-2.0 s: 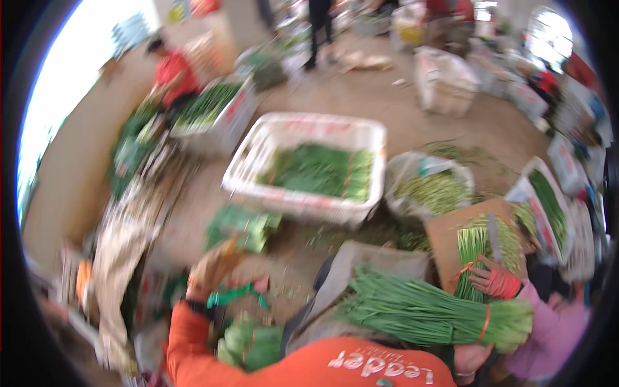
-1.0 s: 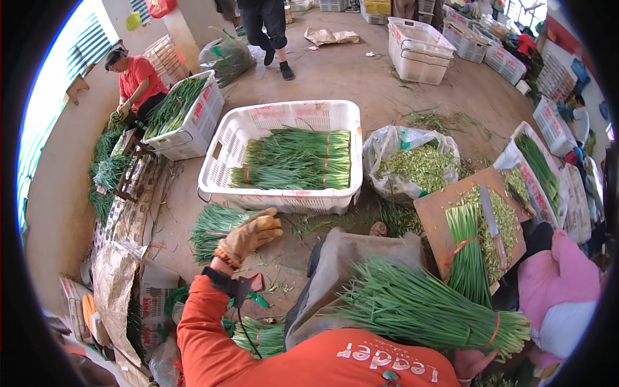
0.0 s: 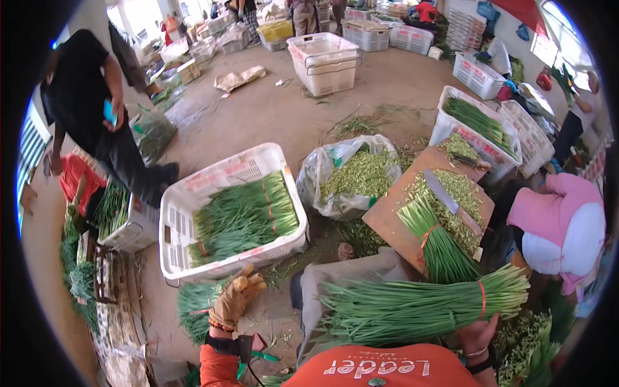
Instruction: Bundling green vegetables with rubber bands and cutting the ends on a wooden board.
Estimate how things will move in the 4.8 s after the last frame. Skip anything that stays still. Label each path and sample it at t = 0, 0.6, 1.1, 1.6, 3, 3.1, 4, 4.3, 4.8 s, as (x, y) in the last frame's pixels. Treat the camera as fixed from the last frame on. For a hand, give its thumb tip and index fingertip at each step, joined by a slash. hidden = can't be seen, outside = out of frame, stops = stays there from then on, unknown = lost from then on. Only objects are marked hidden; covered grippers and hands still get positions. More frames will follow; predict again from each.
banded bundle of green chives: (426, 306) (420, 305) (416, 306) (416, 307) (402, 303) (394, 301) (369, 272) (354, 284) (337, 310)
left hand: (240, 279)/(251, 270) (260, 266)/(276, 263) (227, 264)/(249, 262) (236, 263)/(257, 263) (249, 248)/(268, 242) (269, 246)/(286, 240) (368, 288)/(370, 246) (341, 305)/(354, 244) (362, 329)/(371, 289)
right hand: (498, 308)/(475, 292) (490, 311)/(468, 294) (487, 311)/(464, 293) (489, 308)/(463, 292) (474, 294)/(447, 279) (466, 291)/(437, 275) (356, 297)/(343, 278) (382, 319)/(370, 301) (429, 245)/(447, 219)

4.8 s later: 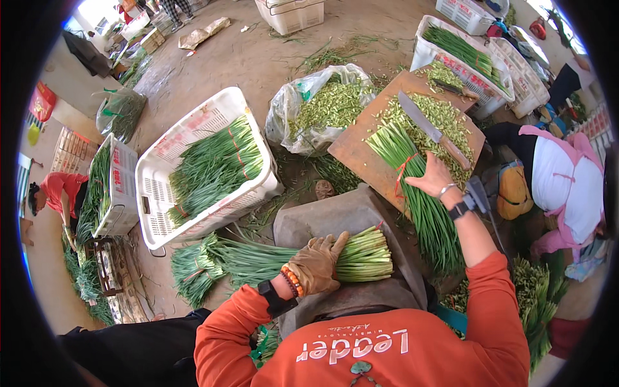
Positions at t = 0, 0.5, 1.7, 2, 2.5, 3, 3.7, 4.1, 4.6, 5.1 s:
banded bundle of green chives: (305, 259) (246, 268) stops
banded bundle of green chives: (421, 193) (413, 157) (291, 192) (301, 194) (311, 190) (295, 192) (317, 179) (304, 189) (303, 183) (324, 202)
left hand: (338, 279)/(343, 232) (283, 187)/(298, 181) (296, 203)/(337, 200) (311, 217)/(343, 210) (333, 232)/(345, 218) (277, 207)/(333, 195) (297, 210)/(311, 196) (303, 196)/(321, 190) (304, 194)/(322, 188) (312, 199)/(329, 192)
right hand: (410, 179)/(430, 150) (425, 184)/(427, 137) (334, 165)/(328, 152) (357, 103)/(352, 105) (332, 106)/(328, 111) (397, 61)/(399, 72) (357, 224)/(338, 195) (340, 251)/(327, 216) (352, 240)/(349, 215) (339, 209)/(330, 188)

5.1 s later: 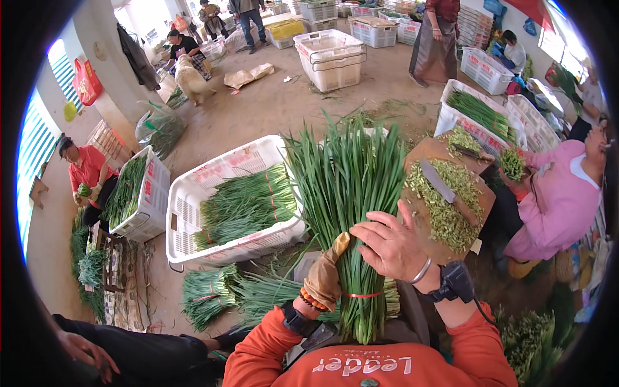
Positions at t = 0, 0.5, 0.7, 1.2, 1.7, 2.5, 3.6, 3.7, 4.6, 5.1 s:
banded bundle of green chives: (279, 294) (279, 294) (279, 294) (279, 294) (279, 294) hidden (294, 312) stops
banded bundle of green chives: (356, 232) (343, 239) (348, 237) (371, 207) (311, 236) (182, 245) (191, 289) (190, 289) (197, 288) (201, 286)
left hand: (341, 239)/(355, 236) (320, 216)/(347, 213) (331, 217)/(351, 215) (297, 266)/(321, 254) (308, 241)/(326, 237) (169, 240)/(186, 235) (182, 288)/(193, 282) (183, 289)/(194, 283) (189, 282)/(199, 281) (193, 277)/(202, 277)
right hand: (363, 248)/(358, 230) (392, 243)/(385, 224) (376, 256)/(360, 250) (399, 209)/(369, 217) (347, 258)/(342, 231) unknown

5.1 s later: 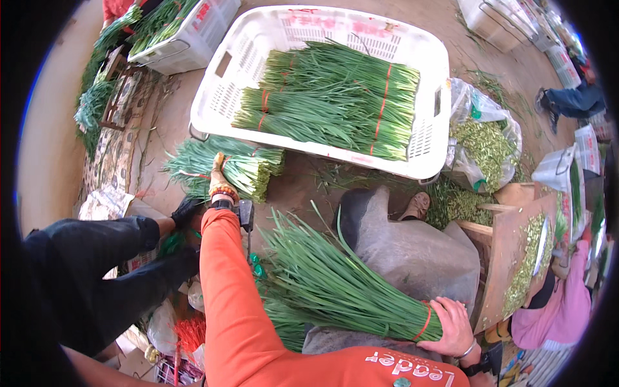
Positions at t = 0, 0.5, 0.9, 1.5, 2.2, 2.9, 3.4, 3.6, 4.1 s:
banded bundle of green chives: (353, 295) (355, 295) (355, 283) (364, 284) stops
banded bundle of green chives: (224, 169) (233, 179) stops
left hand: (217, 152)/(230, 156) (229, 163)/(230, 151) (254, 116)/(263, 110) (342, 117)/(347, 102) (363, 133)/(366, 118) (335, 118)/(347, 108) (348, 137)/(355, 116) (355, 139)/(353, 118) (360, 163)/(365, 137)
right hand: (419, 346)/(435, 304) (409, 343)/(424, 300) (397, 326)/(412, 287) stops

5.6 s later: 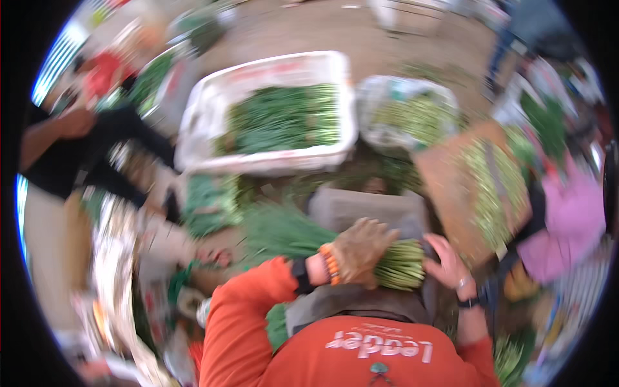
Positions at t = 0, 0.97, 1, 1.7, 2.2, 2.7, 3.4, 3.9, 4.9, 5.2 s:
banded bundle of green chives: (334, 250) (409, 189) (413, 188) (412, 177) (407, 170) (407, 170) (406, 170) (434, 170) (408, 159) (403, 160)
large knife with wooden handle: (501, 179) (486, 212) (480, 219) (475, 228) (495, 218) (493, 210) (483, 206) (501, 200) (499, 242) (492, 199)
left hand: (374, 277)/(394, 231) (413, 210)/(442, 161) (418, 210)/(447, 161) (445, 209)/(471, 166) (450, 199)/(462, 161) (450, 202)/(465, 164) (447, 194)/(457, 167) (461, 194)/(470, 156) (448, 192)/(459, 155) (445, 188)/(457, 154)
right hand: (425, 266)/(429, 237) (479, 249)/(490, 242) (475, 254)/(486, 248) (456, 260)/(463, 256) (473, 265)/(483, 258) (474, 257)/(485, 249) (470, 256)/(478, 247) (484, 250)/(492, 241) (473, 289)/(480, 286) (473, 247)/(483, 242)

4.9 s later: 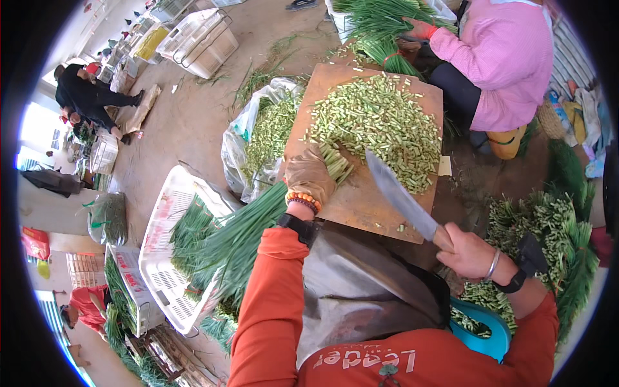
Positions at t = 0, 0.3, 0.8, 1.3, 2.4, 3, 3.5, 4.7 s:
banded bundle of green chives: (271, 208) (272, 209) (274, 207) (277, 204) (270, 202) (264, 203) (267, 206) (258, 264)
large knife with wooden handle: (408, 201) (361, 164) (356, 165) (317, 138) (320, 140) (332, 138) (346, 162) (310, 227)
left hand: (334, 185)/(308, 146) (332, 181)/(309, 144) (323, 169)/(314, 156) (327, 168)/(319, 157) (325, 168)/(311, 153) (329, 174)/(308, 150) (325, 178)/(311, 151) (237, 332)/(244, 306)
right hand: (434, 254)/(444, 238) (398, 216)/(405, 197) (395, 206)/(401, 198) (360, 176)/(359, 162) (357, 161)/(365, 177) (360, 149)/(363, 157) (377, 201)/(379, 192) (267, 280)/(260, 264)

